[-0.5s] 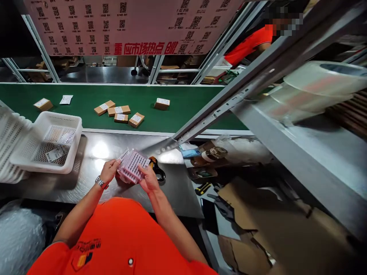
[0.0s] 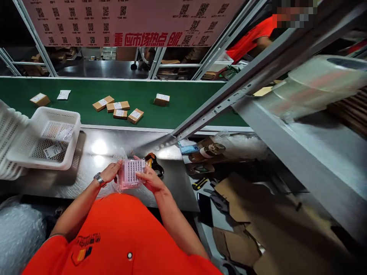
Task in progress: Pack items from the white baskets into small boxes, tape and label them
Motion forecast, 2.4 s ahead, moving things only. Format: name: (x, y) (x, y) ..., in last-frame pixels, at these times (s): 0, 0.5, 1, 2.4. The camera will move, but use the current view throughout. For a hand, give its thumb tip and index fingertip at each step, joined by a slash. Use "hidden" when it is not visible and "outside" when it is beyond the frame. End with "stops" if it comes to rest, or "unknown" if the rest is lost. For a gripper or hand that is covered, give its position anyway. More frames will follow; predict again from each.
pink patterned product pack: (132, 172) (128, 184) (136, 168) (141, 165)
left hand: (124, 159)/(119, 175) (122, 169)/(120, 181) (121, 163)/(117, 151) (127, 167)/(130, 160)
right hand: (135, 173)/(131, 160) (131, 185)/(127, 179) (139, 169)/(138, 166) (139, 162)/(139, 161)

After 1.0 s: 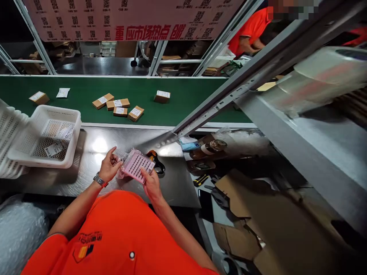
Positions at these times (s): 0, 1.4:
left hand: (123, 161)/(118, 149) (129, 164)/(132, 158)

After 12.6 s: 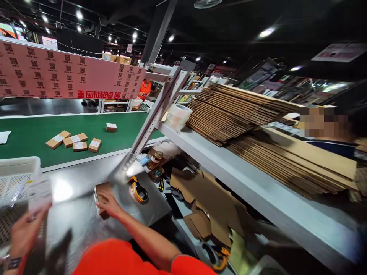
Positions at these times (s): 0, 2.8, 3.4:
white shipping label: hidden (217, 254) (198, 233)
small brown cardboard box: (104, 199) (109, 194) (109, 194)
right hand: (94, 205)/(96, 196) outside/(208, 274) (214, 265)/(199, 257)

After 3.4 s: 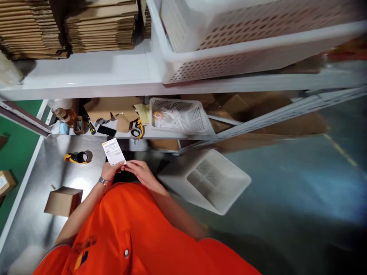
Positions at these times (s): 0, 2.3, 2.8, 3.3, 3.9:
white shipping label: (114, 152) (82, 176) (71, 192) (62, 206) (68, 203)
small brown cardboard box: (64, 202) (64, 202) (64, 202) (66, 212) (74, 202)
left hand: (125, 162)/(122, 164) (89, 170)/(90, 176) unknown
right hand: (126, 163)/(123, 163) (148, 129)/(148, 133) unknown

